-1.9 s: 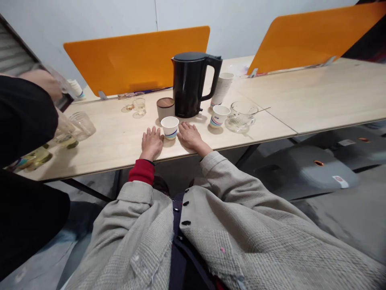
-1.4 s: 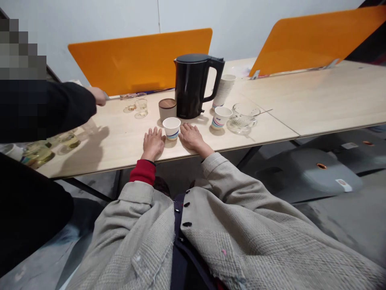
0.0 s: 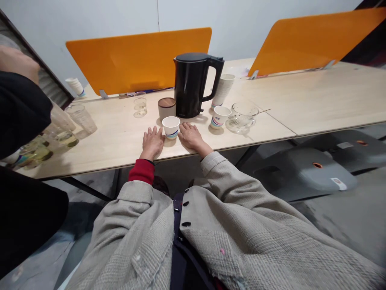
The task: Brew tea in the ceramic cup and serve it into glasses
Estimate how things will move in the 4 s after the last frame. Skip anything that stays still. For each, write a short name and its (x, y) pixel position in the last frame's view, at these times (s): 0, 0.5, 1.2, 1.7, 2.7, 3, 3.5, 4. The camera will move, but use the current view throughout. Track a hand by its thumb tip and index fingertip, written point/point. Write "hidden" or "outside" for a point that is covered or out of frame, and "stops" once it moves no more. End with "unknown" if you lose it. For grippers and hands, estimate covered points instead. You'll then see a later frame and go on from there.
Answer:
left hand: (164, 135)/(162, 129) (166, 136)/(167, 133) (166, 137)/(168, 135) (163, 137)/(163, 132) stops
right hand: (179, 133)/(179, 128) (179, 133)/(179, 128) (179, 133)/(179, 128) (179, 133)/(179, 128) (178, 133)/(179, 127) (180, 131)/(180, 126) (267, 108)/(281, 102) (265, 106)/(261, 111)

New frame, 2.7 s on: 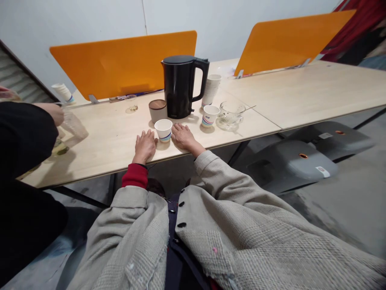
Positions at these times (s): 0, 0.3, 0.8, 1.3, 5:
right hand: (171, 135)/(171, 129) (173, 132)/(172, 128) (252, 106)/(264, 100) (250, 104)/(247, 109) (245, 103)/(249, 103)

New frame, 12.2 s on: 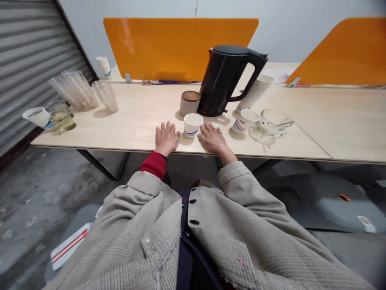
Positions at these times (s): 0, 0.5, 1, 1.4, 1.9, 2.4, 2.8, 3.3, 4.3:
left hand: (178, 132)/(173, 124) (177, 132)/(173, 124) (178, 132)/(174, 124) (178, 132)/(174, 124) (177, 131)/(173, 124) (177, 132)/(174, 124) (185, 136)/(179, 122) (190, 138)/(185, 119) (185, 135)/(184, 128)

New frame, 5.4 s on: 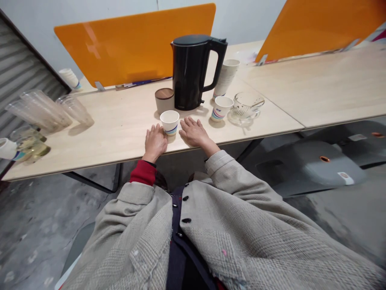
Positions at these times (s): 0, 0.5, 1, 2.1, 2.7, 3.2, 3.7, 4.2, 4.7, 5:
white paper cup with blue stripes: (170, 122) (170, 122) (171, 122) (50, 153) (38, 156) (41, 155) stops
white paper cup with blue and pink stripes: (222, 108) (222, 108) (222, 108) (222, 108) (222, 108) (222, 108) (222, 108) (222, 108) (220, 107) (210, 108)
left hand: (165, 135)/(165, 129) (165, 135)/(166, 128) (176, 130)/(167, 114) (70, 152)/(54, 153) (58, 156)/(40, 159) unknown

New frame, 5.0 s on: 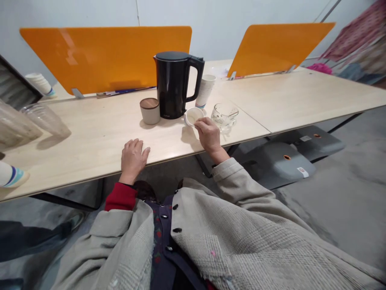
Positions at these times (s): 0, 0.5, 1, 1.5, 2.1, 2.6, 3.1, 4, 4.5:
white paper cup with blue and pink stripes: (194, 118) (164, 127) (155, 130) (153, 130) (149, 126) stops
beige ceramic cup with wooden lid: (150, 110) (150, 110) (150, 110) (150, 110) (150, 110) (149, 112) (149, 111) (160, 131) (159, 144)
left hand: (147, 149)/(145, 144) (148, 149)/(145, 145) (148, 150)/(146, 145) (148, 150)/(145, 145) (148, 150)/(145, 145) (149, 151)/(147, 146) (149, 151)/(147, 146) (151, 153)/(147, 140) (165, 155)/(153, 137)
right hand: (197, 124)/(191, 127) (170, 127)/(165, 129) (161, 132)/(157, 132) (159, 130)/(156, 133) (161, 115)/(158, 109) (144, 114)/(145, 103) (145, 113)/(144, 99) (158, 139)/(149, 111) (155, 154)/(150, 131)

